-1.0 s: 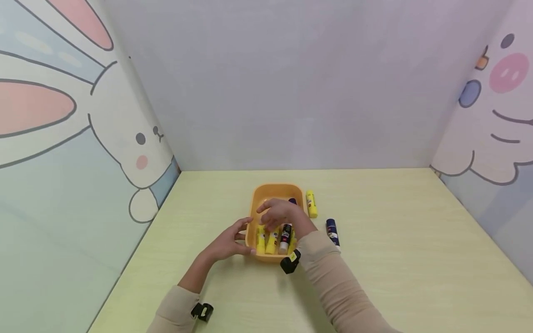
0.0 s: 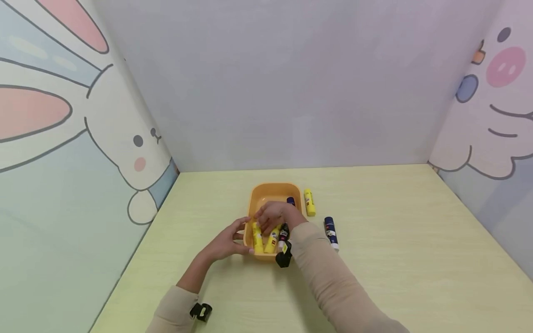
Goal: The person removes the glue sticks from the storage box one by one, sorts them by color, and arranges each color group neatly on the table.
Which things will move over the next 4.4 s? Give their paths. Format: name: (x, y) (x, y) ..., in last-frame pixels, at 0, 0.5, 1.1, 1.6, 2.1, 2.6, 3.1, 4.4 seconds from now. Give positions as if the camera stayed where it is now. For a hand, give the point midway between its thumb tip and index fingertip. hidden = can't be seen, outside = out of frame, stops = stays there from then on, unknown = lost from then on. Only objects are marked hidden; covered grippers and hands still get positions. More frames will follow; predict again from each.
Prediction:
yellow glue stick: (257, 238) (258, 237) (256, 233) (255, 230) (257, 224) (263, 212) (271, 204) (306, 196)
right hand: (254, 225) (254, 228) (254, 223) (254, 218) (255, 211) (261, 200) (270, 191) (306, 185)

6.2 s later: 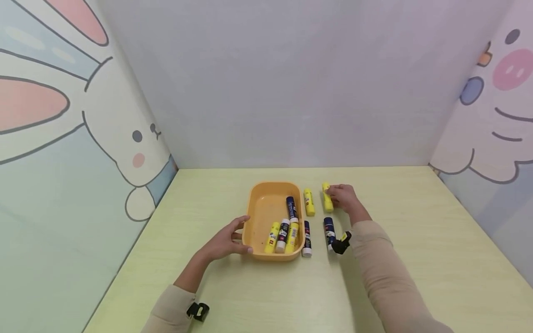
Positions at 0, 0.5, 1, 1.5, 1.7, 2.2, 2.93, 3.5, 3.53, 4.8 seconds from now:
right hand: (330, 189) (329, 192) (328, 194) (328, 194) (328, 194) (323, 187) (299, 187) (286, 189) (285, 189) (274, 198)

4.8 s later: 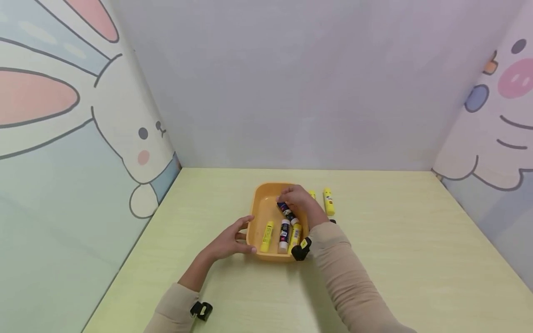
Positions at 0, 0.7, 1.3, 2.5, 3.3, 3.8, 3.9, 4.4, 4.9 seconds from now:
dark blue glue stick: (287, 213) (284, 212) (282, 212) (288, 197) (308, 198) (325, 200) (328, 201) (343, 200) (353, 201)
right hand: (279, 199) (278, 204) (276, 210) (284, 190) (307, 190) (325, 191) (328, 191) (345, 192) (356, 193)

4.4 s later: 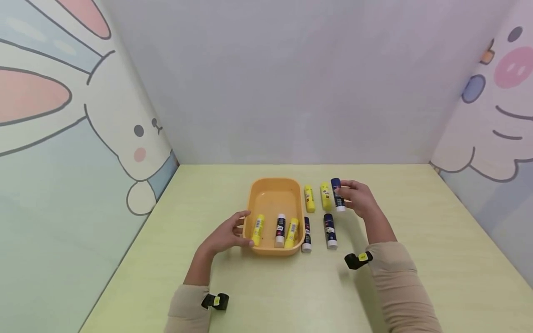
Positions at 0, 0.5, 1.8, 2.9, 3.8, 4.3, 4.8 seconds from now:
dark blue glue stick: (338, 194) (348, 195) (352, 197) (354, 225) (354, 230) (345, 230) (345, 230)
right hand: (340, 186) (352, 187) (357, 190) (357, 219) (357, 226) (361, 222) (355, 213)

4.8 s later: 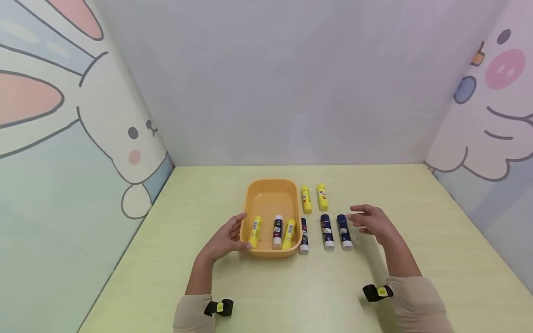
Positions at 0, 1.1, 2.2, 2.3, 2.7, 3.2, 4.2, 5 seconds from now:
right hand: (351, 214) (340, 215) (348, 224) (351, 223) (354, 226) (355, 225) (330, 197) (295, 196)

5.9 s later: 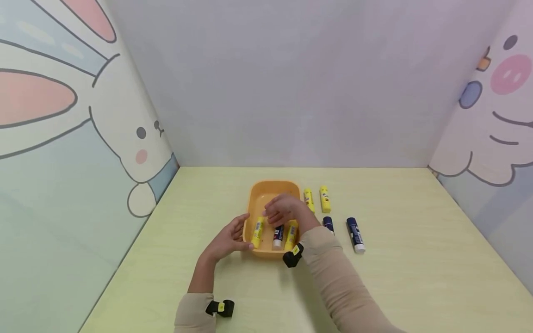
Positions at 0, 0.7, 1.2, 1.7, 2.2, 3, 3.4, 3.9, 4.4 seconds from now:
yellow glue stick: (258, 232) (255, 232) (256, 232) (257, 229) (263, 216) (286, 203) (303, 202) (326, 199) (344, 198)
right hand: (264, 212) (255, 223) (253, 228) (253, 221) (258, 207) (284, 194) (301, 192) (326, 188) (347, 188)

